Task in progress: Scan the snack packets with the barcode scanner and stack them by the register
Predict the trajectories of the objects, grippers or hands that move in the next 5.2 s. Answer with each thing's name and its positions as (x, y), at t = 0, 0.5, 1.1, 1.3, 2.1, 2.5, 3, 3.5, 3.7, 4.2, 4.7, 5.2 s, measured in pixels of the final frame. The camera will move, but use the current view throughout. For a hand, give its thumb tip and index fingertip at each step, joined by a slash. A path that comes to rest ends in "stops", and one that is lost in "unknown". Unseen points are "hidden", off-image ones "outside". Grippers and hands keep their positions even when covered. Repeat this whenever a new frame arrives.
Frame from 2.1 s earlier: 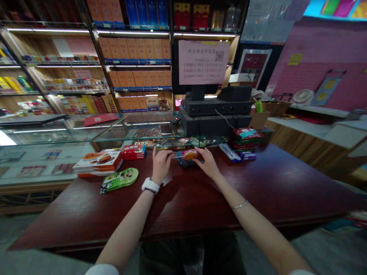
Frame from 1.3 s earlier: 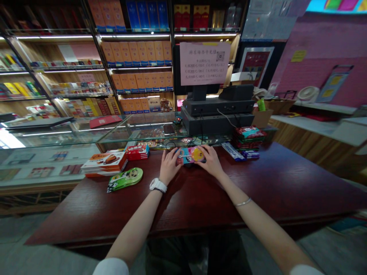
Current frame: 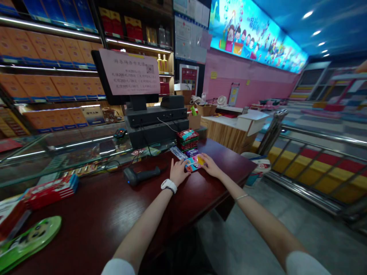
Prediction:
green panda snack packet: (28, 240) (28, 240) (28, 240) (28, 240) (28, 240) (28, 240) (28, 240) (28, 240) (40, 238) (46, 234) (46, 230) (76, 185)
left hand: (190, 173)/(189, 162) (192, 170)/(191, 162) (194, 171)/(195, 170) (193, 171)/(196, 169) (185, 173)/(186, 164) (153, 184)/(156, 171) (81, 224)/(81, 205) outside outside outside outside (22, 234)/(21, 215)
right hand: (200, 165)/(198, 157) (203, 164)/(199, 157) (205, 163)/(202, 161) (205, 164)/(202, 161) (199, 166)/(195, 158) (170, 173)/(164, 163) (107, 205)/(96, 195) (40, 246)/(24, 233) (30, 252)/(22, 232) (46, 246)/(42, 226) (46, 238)/(38, 222) (78, 198)/(72, 183)

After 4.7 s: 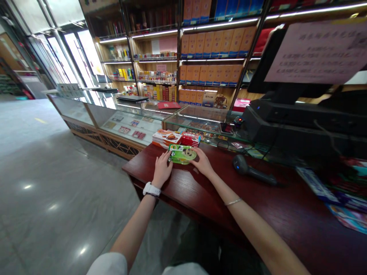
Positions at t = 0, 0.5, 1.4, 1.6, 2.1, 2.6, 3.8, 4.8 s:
green panda snack packet: (182, 154) (203, 141) (242, 149) (241, 148) (238, 151) (241, 156) stops
left hand: (171, 161)/(172, 150) (191, 150)/(192, 141) (232, 150)/(234, 145) (227, 149)/(232, 145) (228, 149)/(231, 147) (235, 159)/(239, 145) (233, 162)/(238, 150) (233, 162)/(235, 149)
right hand: (190, 160)/(190, 149) (213, 151)/(215, 139) (256, 159)/(263, 148) (254, 159)/(263, 147) (264, 157)/(259, 154) (267, 155)/(260, 156) (267, 156)/(260, 157) (247, 165)/(260, 149)

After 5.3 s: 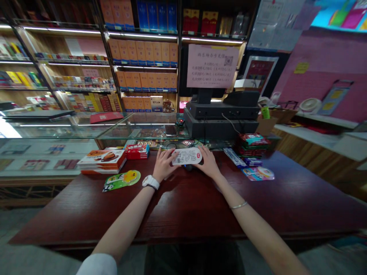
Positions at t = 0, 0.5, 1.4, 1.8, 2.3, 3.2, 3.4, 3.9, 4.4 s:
green panda snack packet: (187, 157) (180, 150) (175, 148) stops
black barcode scanner: (191, 167) (191, 167) (194, 165) (195, 160) (196, 157) (194, 159) (194, 158) (197, 155) (194, 161)
left hand: (180, 164)/(179, 152) (175, 159)/(172, 148) (169, 157)/(167, 147) stops
right hand: (194, 161)/(198, 146) (194, 168)/(197, 149) (195, 169)/(192, 157) (194, 165)/(195, 156) (197, 163)/(196, 157) (194, 166)/(194, 160) (194, 166)/(194, 159) (197, 163)/(196, 153) (194, 167)/(193, 157)

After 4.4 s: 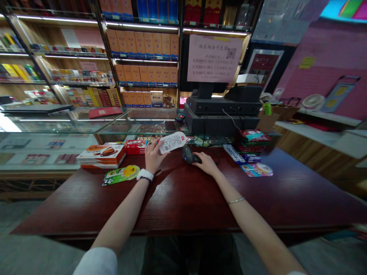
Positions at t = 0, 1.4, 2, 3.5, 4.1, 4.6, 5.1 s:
green panda snack packet: (173, 142) (189, 150) (188, 150) (188, 151) (187, 151) (228, 150) (262, 159)
left hand: (168, 152)/(164, 141) (179, 159)/(177, 147) (181, 157)/(177, 152) (176, 157)/(177, 145) (177, 157)/(177, 150) (211, 160)/(210, 150) (244, 166)/(244, 157)
right hand: (193, 163)/(193, 154) (197, 156)/(196, 145) (196, 157)/(195, 151) (192, 161)/(197, 143) (195, 158)/(195, 148) (227, 160)/(230, 148) (263, 167)/(266, 157)

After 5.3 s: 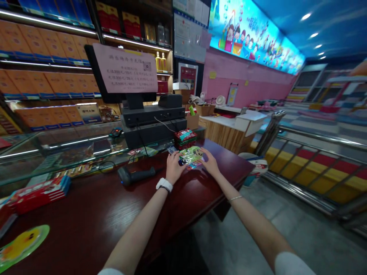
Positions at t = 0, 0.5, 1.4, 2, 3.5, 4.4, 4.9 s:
green panda snack packet: (190, 156) (194, 159) (194, 161) stops
green and yellow snack packet: (17, 246) (17, 246) (17, 246) (17, 246) (17, 246) (14, 254) (10, 255)
left hand: (186, 164)/(183, 157) (191, 166)/(188, 159) (189, 169)/(186, 162) (188, 168)/(185, 158) (17, 266)/(20, 244) outside outside
right hand: (198, 159)/(199, 151) (201, 162)/(201, 155) (199, 164)/(199, 157) (200, 162)/(199, 154) (62, 241)/(49, 225) (20, 257)/(23, 238) (22, 254)/(15, 245)

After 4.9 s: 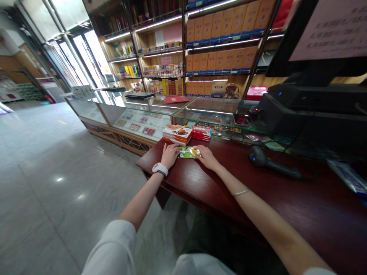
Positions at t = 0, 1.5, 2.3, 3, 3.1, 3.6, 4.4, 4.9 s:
green and yellow snack packet: (189, 152) (262, 140) (261, 143) (264, 145) (265, 145) (265, 147) (265, 156) (258, 149)
left hand: (180, 151)/(182, 150) (254, 145)/(256, 134) (256, 149)/(255, 135) (256, 152)/(254, 139) (257, 152)/(254, 140) (254, 145)/(257, 145) (262, 163)/(268, 145) (255, 155)/(260, 144)
right hand: (195, 156)/(193, 149) (280, 151)/(280, 141) (278, 156)/(297, 137) (284, 155)/(285, 144) (287, 154)/(285, 144) (290, 153)/(287, 151) (295, 150)/(287, 156) (269, 162)/(278, 144)

